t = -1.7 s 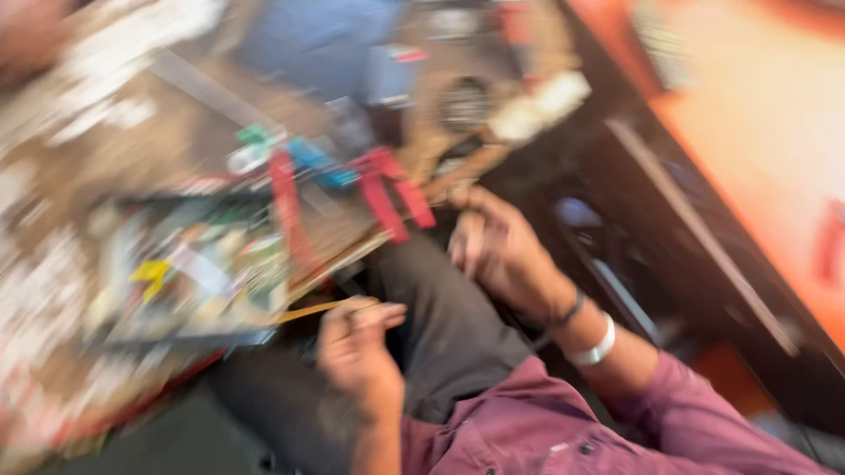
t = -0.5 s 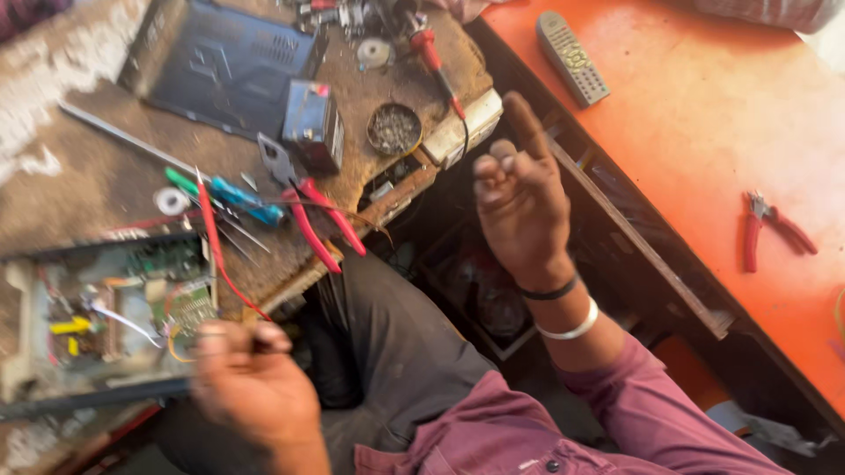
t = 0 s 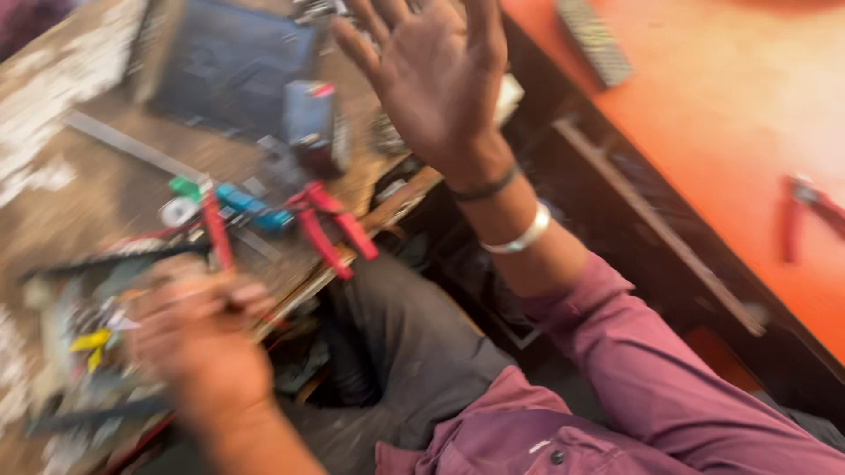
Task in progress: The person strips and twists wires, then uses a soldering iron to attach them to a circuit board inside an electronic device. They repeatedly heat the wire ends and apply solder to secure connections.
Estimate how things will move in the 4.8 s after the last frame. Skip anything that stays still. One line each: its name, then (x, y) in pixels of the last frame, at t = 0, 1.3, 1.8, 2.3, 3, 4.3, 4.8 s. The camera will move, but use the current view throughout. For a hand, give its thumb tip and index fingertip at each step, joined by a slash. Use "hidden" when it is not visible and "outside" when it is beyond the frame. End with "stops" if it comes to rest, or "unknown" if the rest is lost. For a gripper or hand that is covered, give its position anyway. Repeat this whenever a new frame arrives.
thin yellow and black wire pair: hidden (252, 315) (250, 310) (251, 305) (245, 343) (225, 370) (229, 378)
left hand: (175, 300)/(173, 296) (311, 301)/(314, 291) (326, 298)/(328, 292) (310, 319)/(312, 311) (320, 321)/(318, 313) (288, 287)/(273, 280) (282, 292)/(269, 292)
right hand: (428, 42)/outside (326, 292)/(341, 247) (328, 293)/(342, 251) (298, 249)/(338, 218) (346, 308)/(325, 275) unknown

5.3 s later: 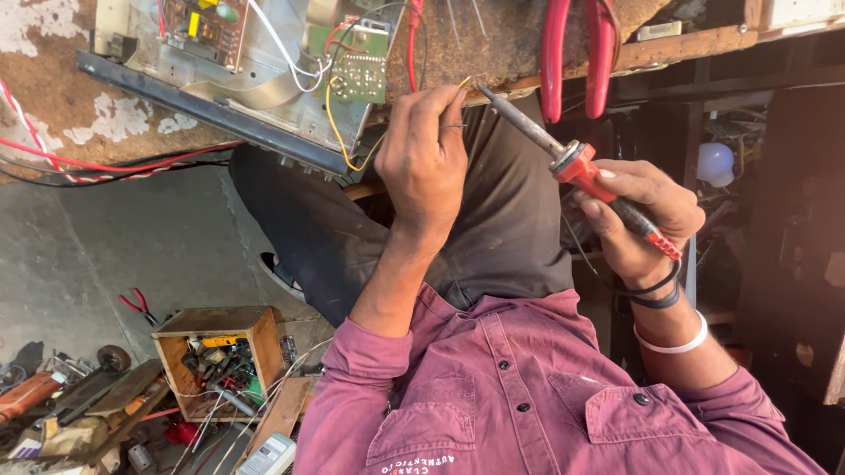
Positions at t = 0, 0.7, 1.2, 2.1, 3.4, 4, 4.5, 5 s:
red-handled soldering iron: (578, 166) (562, 153) (573, 156) (654, 129) outside hidden hidden hidden
thin yellow and black wire pair: (357, 166) (353, 164) (354, 166) (350, 158) (343, 143) (355, 152) (353, 153) (365, 155)
left hand: (462, 95)/(449, 87) (457, 95)/(446, 83) (456, 96)/(447, 86) (458, 109)/(450, 105) (448, 142)/(435, 145) (455, 143)/(446, 141) (461, 159)/(452, 156) (457, 178)/(448, 172)
right hand: (588, 197)/(605, 180) (572, 186)/(587, 171) (580, 189)/(595, 168) (631, 201)/(646, 148) (766, 112)/(789, 105) unknown

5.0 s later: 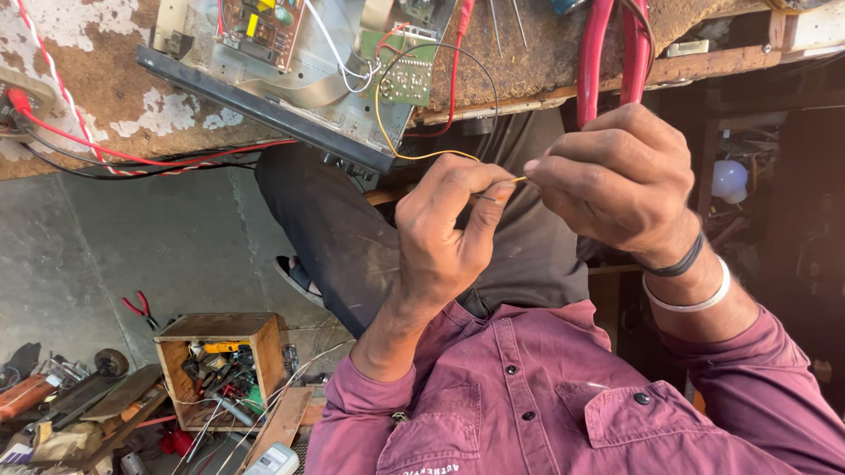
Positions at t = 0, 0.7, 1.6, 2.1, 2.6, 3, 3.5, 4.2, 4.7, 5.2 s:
thin yellow and black wire pair: (420, 157) (445, 153) (472, 150) (465, 160) (441, 167) (439, 161) (441, 160) (430, 160) (405, 162) (356, 143)
left hand: (511, 181)/(502, 175) (540, 190)/(530, 183) (526, 196)/(520, 187) (539, 213)/(532, 202) (502, 227)/(490, 216) (496, 221)/(485, 208) (497, 216)/(486, 205) (469, 224)/(455, 216) (394, 228)/(382, 217) (369, 211)/(361, 205)
right hand: (531, 160)/(536, 161) (569, 183)/(580, 176) (566, 202)/(575, 180) (550, 212)/(554, 202) (508, 209)/(520, 199) (510, 226)/(510, 200) (508, 223)/(507, 200) (475, 132)/(478, 111) (464, 72)/(459, 63) (518, 41)/(524, 45)

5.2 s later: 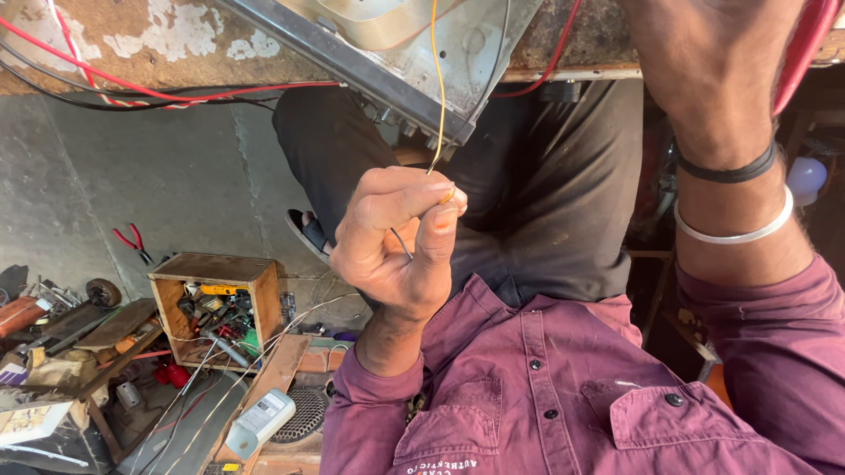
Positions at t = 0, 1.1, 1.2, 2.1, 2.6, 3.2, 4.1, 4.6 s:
thin yellow and black wire pair: (441, 112) (436, 93) (432, 103) (393, 105) (378, 90) (476, 91) (407, 37) (404, 26)
small green circuit board: hidden (503, 2) (503, 2) (510, 2) outside outside outside outside
left hand: (447, 203)/(435, 192) (473, 202)/(459, 194) (504, 203)/(489, 195) (461, 202)/(447, 188) (455, 201)/(441, 186) (532, 51)/(499, 0) (487, 76)/(516, 20) (487, 71)/(513, 17)
right hand: outside (596, 84)/(608, 64) (584, 142)/(594, 121) (545, 43)/(559, 23) (539, 22)/(559, 17) (548, 44)/(594, 26) (524, 24)/outside (525, 19)/(542, 4)

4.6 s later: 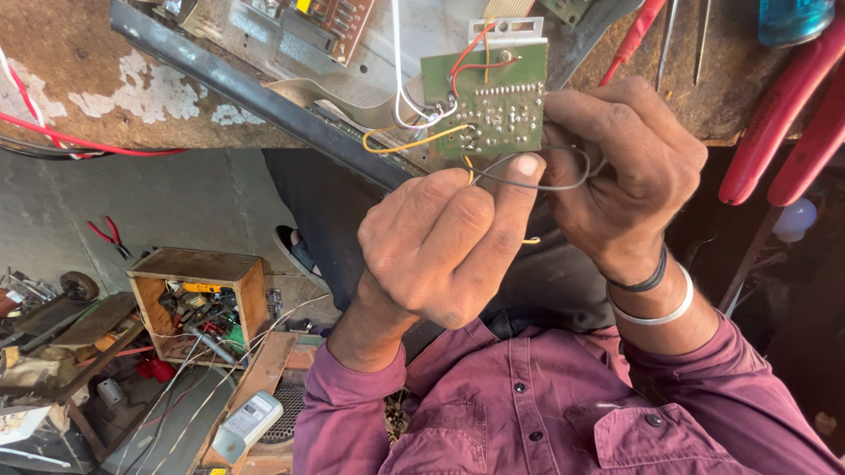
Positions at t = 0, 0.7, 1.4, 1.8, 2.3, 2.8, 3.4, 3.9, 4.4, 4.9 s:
thin yellow and black wire pair: (409, 145) (422, 214) (466, 248) (496, 278) (534, 326) (573, 319) (495, 241) (468, 251) (477, 247) (489, 242)
small green circuit board: (486, 103) (498, 99) (492, 116) (499, 150) stops
left hand: (496, 188)/(528, 156) (368, 296)/(271, 212) (352, 297)/(356, 258) (480, 327)/(505, 287) (569, 367)/(585, 344) (579, 311)/(607, 277) (493, 223)/(484, 213) (459, 195)/(451, 166) (452, 192)/(446, 158) (463, 262)/(448, 241)
right hand: (536, 117)/(554, 109) (554, 110)/(561, 103) (555, 127)/(556, 118) (617, 268)/(633, 233) (592, 335)/(623, 329) (586, 402)/(613, 397) (567, 318)/(600, 291) (572, 290)/(599, 264) (591, 357)/(663, 326) unknown

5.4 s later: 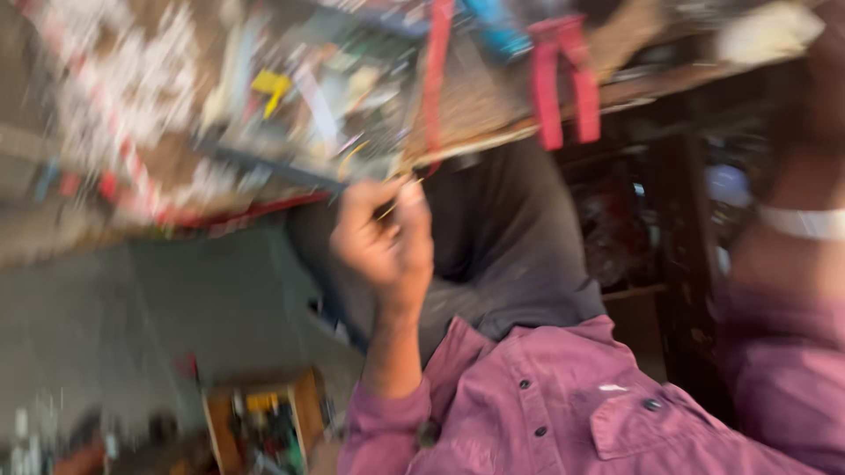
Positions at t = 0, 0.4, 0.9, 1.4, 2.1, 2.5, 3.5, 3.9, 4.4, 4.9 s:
red-handled soldering iron: (657, 147) (594, 201) (547, 192) (544, 188) (687, 104) hidden hidden hidden hidden hidden
thin yellow and black wire pair: (397, 175) (409, 167) (405, 164) (403, 159) (399, 161) (403, 178) (402, 194) (411, 177) (397, 167) (408, 165)
left hand: (411, 188)/(404, 191) (442, 178)/(432, 181) (451, 179)/(436, 179) (450, 178)/(435, 178) (440, 181)/(429, 182) (419, 200)/(405, 198) (437, 233)/(424, 233) (447, 213)/(429, 207) (421, 197)/(403, 194) (430, 192)/(416, 179)
right hand: (733, 40)/(755, 18) (601, 210)/(614, 188) (553, 206)/(568, 182) (553, 203)/(568, 181) (645, 149)/(661, 136) outside unknown

